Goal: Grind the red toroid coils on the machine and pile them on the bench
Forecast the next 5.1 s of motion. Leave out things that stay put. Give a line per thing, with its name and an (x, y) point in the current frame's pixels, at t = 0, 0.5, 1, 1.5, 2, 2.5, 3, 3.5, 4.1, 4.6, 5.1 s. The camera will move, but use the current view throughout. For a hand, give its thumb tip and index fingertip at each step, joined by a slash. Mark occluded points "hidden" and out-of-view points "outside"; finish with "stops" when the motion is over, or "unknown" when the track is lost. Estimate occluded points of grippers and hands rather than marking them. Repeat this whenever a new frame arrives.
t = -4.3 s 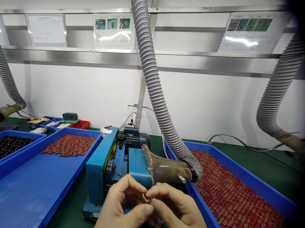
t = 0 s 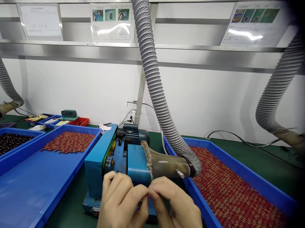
right hand: (151, 188)/(146, 197) (148, 192)/(144, 193) (154, 185)/(150, 196) (151, 183)/(149, 196) (149, 189)/(145, 194) (149, 191)/(145, 195) (150, 190)/(147, 193) (157, 181)/(151, 196) (150, 189)/(147, 197) (147, 193)/(146, 194) (154, 187)/(152, 199)

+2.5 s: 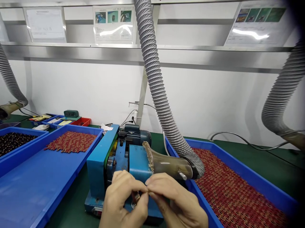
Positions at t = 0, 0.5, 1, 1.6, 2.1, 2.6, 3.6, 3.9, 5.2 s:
small copper-wound toroid coil: (136, 198) (136, 197) (137, 199) (138, 200) (136, 197) (136, 200) (138, 200) (149, 184) (139, 179)
left hand: (139, 186)/(146, 197) (138, 186)/(146, 198) (137, 185)/(146, 195) (140, 187)/(148, 199) (138, 186)/(147, 197) (138, 186)/(146, 199) (144, 191)/(150, 203) (146, 181)/(145, 190) (140, 181)/(140, 185)
right hand: (151, 192)/(147, 195) (152, 191)/(149, 194) (159, 182)/(153, 197) (152, 190)/(149, 198) (149, 194)/(148, 194) (157, 188)/(154, 200) (164, 184)/(160, 197) (155, 186)/(154, 188) (139, 181)/(140, 178)

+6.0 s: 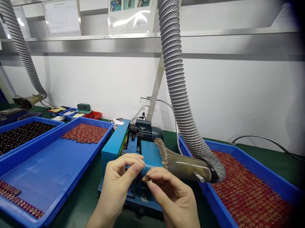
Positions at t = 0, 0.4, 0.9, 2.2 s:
small copper-wound toroid coil: (148, 179) (160, 175) (150, 183) (149, 184)
left hand: (142, 162)/(144, 171) (152, 187)/(158, 171) (146, 168)/(145, 175) (151, 184)/(159, 179)
right hand: (148, 180)/(150, 179) (167, 173)/(162, 169) (154, 177)/(151, 175) (148, 181)/(151, 168)

